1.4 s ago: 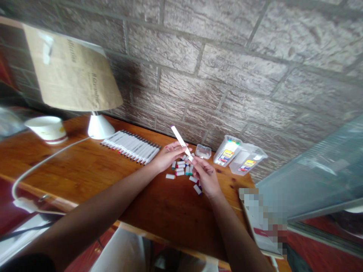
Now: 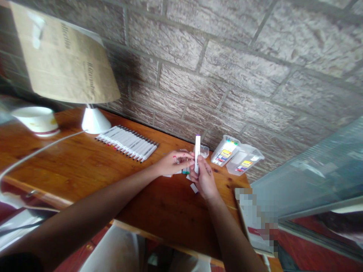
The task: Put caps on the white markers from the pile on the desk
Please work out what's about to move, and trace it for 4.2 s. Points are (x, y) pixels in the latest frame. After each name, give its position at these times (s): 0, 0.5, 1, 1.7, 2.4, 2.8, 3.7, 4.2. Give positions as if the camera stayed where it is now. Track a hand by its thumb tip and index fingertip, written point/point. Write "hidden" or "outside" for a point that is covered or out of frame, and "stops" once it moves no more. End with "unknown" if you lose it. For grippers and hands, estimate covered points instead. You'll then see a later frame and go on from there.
white marker with purple ends: (197, 153) (201, 154) (203, 156) (193, 159) (206, 154) stops
white cap with purple end: (196, 168) (201, 167) (202, 169) (194, 177) hidden hidden hidden hidden
left hand: (195, 165)/(196, 165) (191, 155)/(188, 161) (191, 156)/(186, 164) (193, 158)/(196, 157) (197, 170)/(196, 169) (195, 166)/(195, 165) (193, 163)/(193, 160) (193, 162)/(193, 159)
right hand: (198, 157)/(191, 157) (203, 156)/(196, 157) (205, 155)/(198, 161) (195, 159)/(190, 164) (204, 156)/(204, 152) (205, 156)/(205, 153) stops

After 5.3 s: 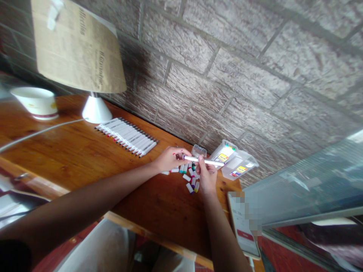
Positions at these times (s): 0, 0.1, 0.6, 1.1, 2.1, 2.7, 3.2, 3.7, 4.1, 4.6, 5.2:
white marker with purple ends: (204, 161) (204, 162) (205, 163) (205, 163) (189, 156) (189, 158) (196, 157) (190, 158) (190, 159) (189, 155) (186, 159)
left hand: (190, 162)/(191, 158) (190, 162)/(191, 159) (191, 163)/(192, 159) (191, 163)/(192, 159) (194, 159)/(195, 158) (194, 164)/(194, 162) (190, 150)/(190, 151) (190, 148)/(192, 149) (190, 148)/(189, 150) (185, 138)/(179, 144) (185, 139)/(178, 146)
right hand: (200, 157)/(197, 166) (199, 157)/(195, 165) (199, 157)/(195, 166) (196, 158)/(193, 164) (184, 166)/(183, 171) (193, 160)/(187, 169) (200, 156)/(192, 164) (194, 159)/(187, 168) (193, 158)/(186, 166) (196, 158)/(193, 159) (189, 160)/(187, 159)

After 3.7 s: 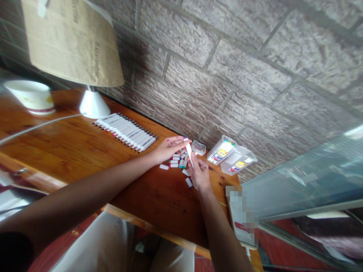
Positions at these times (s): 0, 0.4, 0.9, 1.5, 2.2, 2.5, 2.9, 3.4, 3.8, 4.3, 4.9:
white marker with purple ends: (189, 153) (189, 154) (188, 151) (185, 154) (186, 154) (186, 156) (184, 157) (186, 157) (187, 156) (188, 157) (228, 145)
left hand: (190, 143)/(192, 144) (189, 143)/(188, 145) (184, 134)/(178, 140) (184, 135)/(177, 142) (189, 145)/(191, 145) (190, 148)/(193, 147) (191, 147)/(195, 148) (191, 148)/(195, 149) (190, 150)/(189, 152) (191, 150)/(190, 152) (187, 140)/(188, 144)
right hand: (193, 154)/(186, 163) (193, 153)/(185, 161) (196, 153)/(192, 155) (188, 156)/(186, 155) (186, 160)/(182, 157) (185, 162)/(181, 155) (184, 163)/(181, 155) (186, 161)/(181, 157) (188, 159)/(183, 157) (190, 157)/(183, 159) (228, 144)/(228, 145)

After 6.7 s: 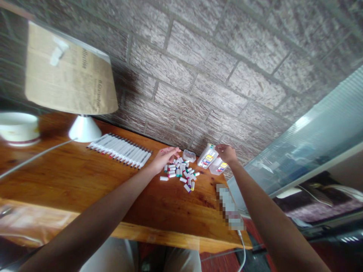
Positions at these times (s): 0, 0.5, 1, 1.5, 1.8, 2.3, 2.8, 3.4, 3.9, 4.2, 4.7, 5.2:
left hand: (178, 148)/(181, 152) (178, 148)/(179, 150) (181, 149)/(180, 153) (179, 148)/(179, 152) (181, 149)/(180, 153) (181, 158)/(176, 164) (181, 161)/(172, 167) (182, 166)/(172, 170) (182, 167)/(172, 172) (180, 160)/(171, 165) (178, 155)/(177, 153) (175, 168)/(169, 161)
right hand: (217, 148)/(215, 148) (184, 164)/(186, 175) (192, 163)/(193, 175) (191, 162)/(192, 174) (195, 161)/(194, 173) (193, 162)/(194, 174) (190, 163)/(190, 172) (184, 166)/(183, 173) (184, 166)/(183, 173) (184, 166)/(184, 174) (194, 160)/(192, 170) (195, 164)/(195, 167)

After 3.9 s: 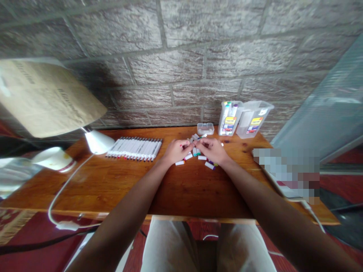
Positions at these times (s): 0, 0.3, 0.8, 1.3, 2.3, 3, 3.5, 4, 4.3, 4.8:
left hand: (195, 145)/(186, 153) (188, 137)/(181, 147) (184, 132)/(186, 131) (186, 148)/(179, 143) (192, 166)/(181, 158) (187, 139)/(186, 136) (192, 143)/(195, 140) (192, 142)/(194, 140) (193, 144)/(196, 140) (194, 144)/(196, 141)
right hand: (195, 142)/(199, 151) (195, 142)/(200, 151) (205, 132)/(208, 143) (212, 135)/(213, 139) (211, 138)/(210, 142) (213, 137)/(212, 140) (201, 138)/(197, 137) (201, 138)/(198, 136) (199, 140)/(195, 134) (197, 140)/(192, 140)

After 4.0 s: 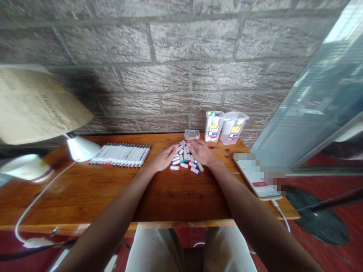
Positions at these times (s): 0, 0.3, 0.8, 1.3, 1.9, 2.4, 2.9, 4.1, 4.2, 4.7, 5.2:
white marker with gray tip: hidden hidden hidden hidden (150, 156) (169, 143) (169, 143) (176, 153) (176, 156) (179, 156) (194, 146)
left hand: (179, 149)/(181, 146) (180, 150)/(183, 147) (180, 150)/(183, 148) (163, 146)/(162, 144) (156, 153)/(153, 154) (169, 142)/(171, 137) (169, 140)/(171, 136) (176, 155)/(178, 152) (177, 157)/(178, 154) (177, 153)/(178, 153) (170, 153)/(163, 160)
right hand: (187, 145)/(185, 143) (186, 146)/(183, 141) (183, 147)/(180, 146) (190, 139)/(190, 148) (192, 139)/(192, 146) (187, 145)/(185, 142) (186, 147)/(184, 145) (177, 151)/(176, 150) (177, 151)/(177, 151) (181, 149)/(179, 150) (192, 134)/(189, 140)

